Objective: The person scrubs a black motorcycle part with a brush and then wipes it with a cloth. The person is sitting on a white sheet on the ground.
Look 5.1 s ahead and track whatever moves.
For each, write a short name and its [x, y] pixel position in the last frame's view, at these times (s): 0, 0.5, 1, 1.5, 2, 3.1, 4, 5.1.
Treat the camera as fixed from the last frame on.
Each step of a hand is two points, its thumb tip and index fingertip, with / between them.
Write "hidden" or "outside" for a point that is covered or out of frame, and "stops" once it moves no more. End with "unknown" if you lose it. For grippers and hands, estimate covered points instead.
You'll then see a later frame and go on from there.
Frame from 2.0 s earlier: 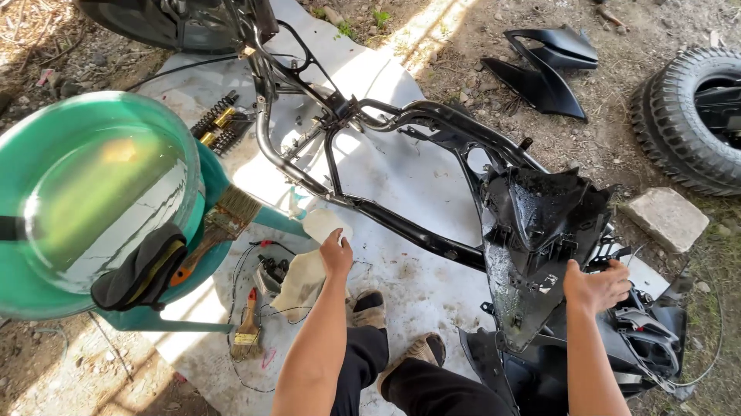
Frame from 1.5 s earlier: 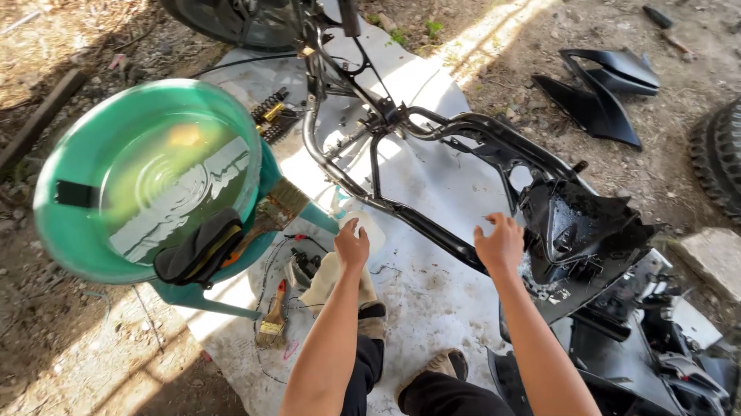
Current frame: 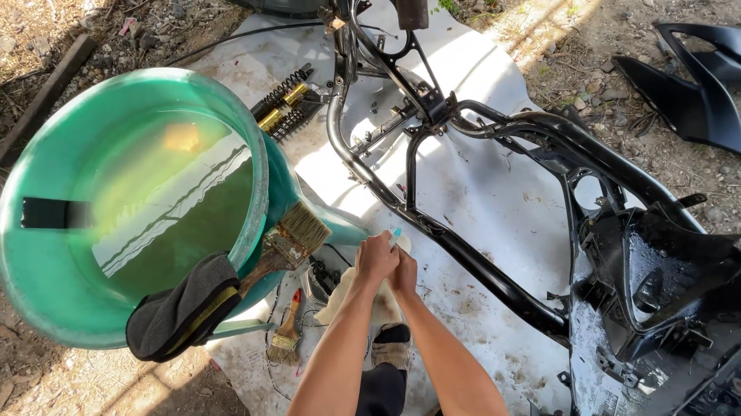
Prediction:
black plastic motorcycle fairing panel: [654, 306] [654, 306] [654, 306] [654, 306] [654, 306] [639, 302] outside outside
wide paintbrush with orange-tipped handle: [278, 251] [278, 251] [278, 251] [324, 251] [335, 309] outside hidden outside
left hand: [396, 248]/[389, 237] [395, 250]/[389, 240] [350, 271]/[346, 262] [299, 292]/[292, 295] [345, 293]/[338, 299] [575, 350]/[567, 336] outside outside
right hand: [386, 257]/[387, 255] [393, 261]/[400, 244] [389, 251]/[398, 232] [340, 238]/[350, 232] [393, 259]/[393, 255] [614, 370]/[613, 359] outside outside

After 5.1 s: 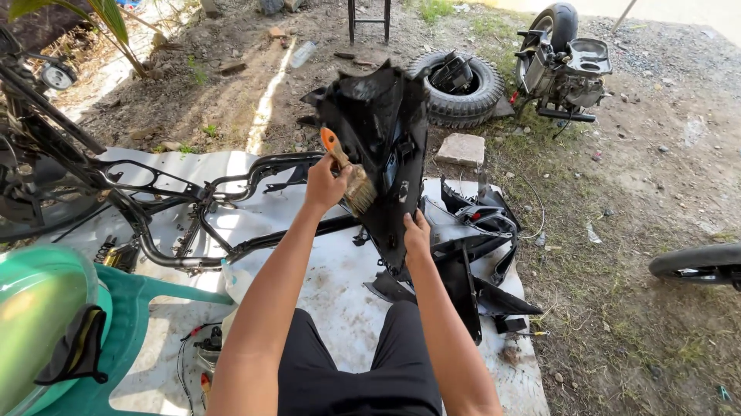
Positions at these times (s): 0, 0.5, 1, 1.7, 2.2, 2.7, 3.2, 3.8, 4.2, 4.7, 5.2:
black plastic motorcycle fairing panel: [380, 156] [368, 168] [364, 155] [354, 192] [350, 201] [354, 202] [336, 203] [334, 187] [334, 175] [348, 154] [354, 159]
wide paintbrush with orange-tipped handle: [346, 169] [370, 220] [366, 211] [369, 147] [373, 165] [361, 151] [340, 111] [316, 94] [329, 126] [335, 178] [334, 193]
left hand: [351, 167]/[348, 160] [372, 215]/[367, 206] [368, 207]/[366, 203] [371, 147]/[370, 139] [376, 166]/[374, 157] [361, 142]/[355, 136] [344, 111]/[338, 105] [316, 93]/[310, 93] [330, 126]/[323, 125] [336, 177]/[337, 172] [335, 189]/[337, 183]
right hand: [408, 212]/[409, 203] [401, 228]/[395, 223] [405, 214]/[394, 212] [395, 217]/[387, 233] [381, 240]/[381, 236] [382, 246]/[384, 239] [380, 249]/[381, 233] [382, 235]/[382, 213] [378, 216]/[378, 199] [379, 209]/[383, 194] [386, 206]/[388, 196]

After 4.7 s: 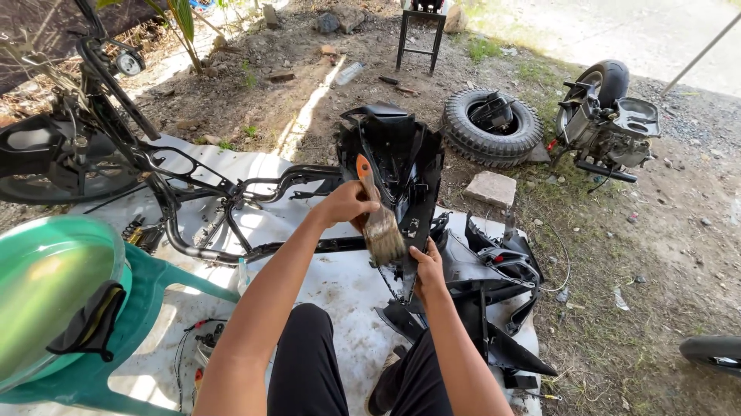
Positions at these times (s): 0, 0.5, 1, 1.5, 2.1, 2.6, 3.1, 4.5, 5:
black plastic motorcycle fairing panel: [396, 191] [399, 194] [395, 214] [393, 214] [383, 219] [381, 219] [387, 216] [380, 246] [371, 253]
wide paintbrush with orange-tipped handle: [376, 210] [374, 225] [330, 165] [343, 186] [331, 186] [319, 173] [311, 163] [336, 181] [363, 192]
left hand: [379, 210]/[379, 204] [376, 222]/[378, 215] [335, 164]/[328, 158] [343, 179]/[341, 176] [333, 185]/[330, 179] [322, 177]/[318, 169] [314, 163]/[309, 159] [343, 185]/[341, 182] [367, 191]/[365, 187]
right hand: [411, 245]/[417, 231] [418, 243]/[421, 232] [417, 257]/[422, 246] [419, 256]/[424, 243] [414, 258]/[417, 243] [414, 261]/[418, 245] [417, 262]/[421, 246] [424, 289]/[424, 271] [415, 290]/[415, 274]

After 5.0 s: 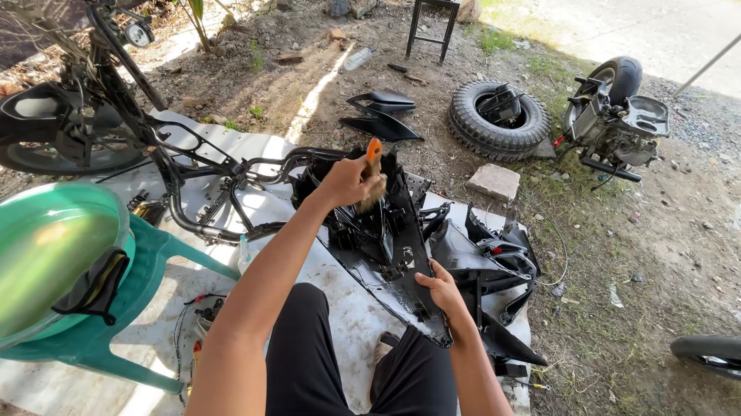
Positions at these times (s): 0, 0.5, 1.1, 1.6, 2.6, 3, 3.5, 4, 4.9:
black plastic motorcycle fairing panel: [376, 235] [371, 227] [363, 202] [362, 221] [390, 195] [379, 194] [373, 193] [375, 153] [369, 151]
wide paintbrush with orange-tipped handle: [372, 173] [347, 131] [348, 130] [360, 173] [348, 216] [347, 217] [347, 213] [323, 204] [321, 200]
left hand: [376, 172]/[374, 168] [350, 135]/[347, 126] [353, 137]/[352, 129] [364, 177]/[363, 169] [347, 216]/[343, 212] [348, 214]/[344, 211] [349, 212]/[345, 209] [325, 205]/[320, 200] [322, 201]/[317, 195]
right hand: [418, 272]/[419, 257] [417, 268]/[423, 253] [394, 237]/[398, 222] [395, 260]/[400, 240] [399, 243]/[408, 235] [394, 237]/[399, 232] [395, 231]/[392, 233] [395, 202]/[400, 189] [382, 200]/[387, 193]

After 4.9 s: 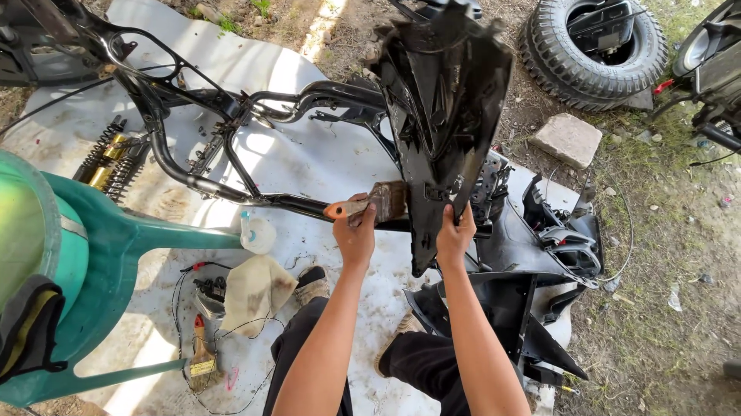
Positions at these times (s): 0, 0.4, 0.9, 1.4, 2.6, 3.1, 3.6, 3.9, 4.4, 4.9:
black plastic motorcycle fairing panel: [440, 129] [450, 168] [435, 187] [439, 180] [437, 199] [434, 205] [434, 206] [424, 214] stops
wide paintbrush with orange-tipped handle: [367, 205] [413, 245] [409, 227] [411, 200] [405, 214] [417, 227] [421, 209] [363, 162] [418, 170] [430, 135]
left hand: [369, 207]/[363, 195] [411, 237]/[415, 221] [413, 227]/[410, 214] [419, 201]/[414, 188] [405, 209]/[400, 198] [416, 224]/[411, 213] [425, 214]/[423, 202] [366, 165]/[360, 158] [422, 176]/[415, 168] [430, 138]/[431, 128]
right hand: [449, 204]/[456, 193] [462, 225]/[460, 219] [462, 236]/[450, 235] [460, 240]/[449, 241] [471, 237]/[468, 242] [470, 234]/[466, 232] [469, 230]/[477, 236] [463, 232]/[472, 228] [458, 232]/[461, 229] [457, 232]/[463, 229]

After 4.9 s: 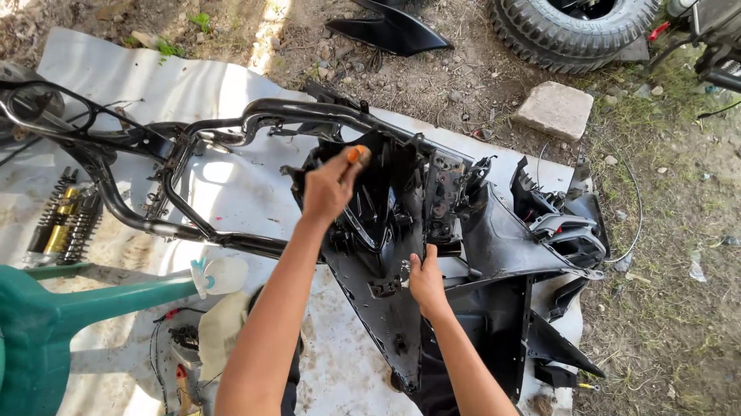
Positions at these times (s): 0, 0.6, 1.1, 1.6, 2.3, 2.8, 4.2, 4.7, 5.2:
black plastic motorcycle fairing panel: [373, 240] [372, 241] [372, 248] [378, 250] [396, 214] [399, 216] [391, 234] [398, 226] [388, 223]
wide paintbrush with orange-tipped handle: [355, 158] [381, 144] [406, 151] [381, 205] [357, 257] [362, 255] [428, 201] [425, 139] [382, 175]
left hand: [355, 162]/[355, 150] [382, 150]/[384, 138] [411, 161]/[415, 149] [387, 208]/[383, 199] [354, 244]/[348, 238] [359, 241]/[352, 235] [440, 202]/[430, 191] [431, 136]/[424, 129] [386, 169]/[383, 164]
right hand: [413, 254]/[421, 247] [410, 257]/[417, 249] [408, 261]/[417, 253] [407, 262]/[413, 231] [432, 249]/[448, 228] [452, 195]/[462, 193] [446, 193]/[445, 209] [440, 198]/[445, 203] [441, 200]/[445, 204]

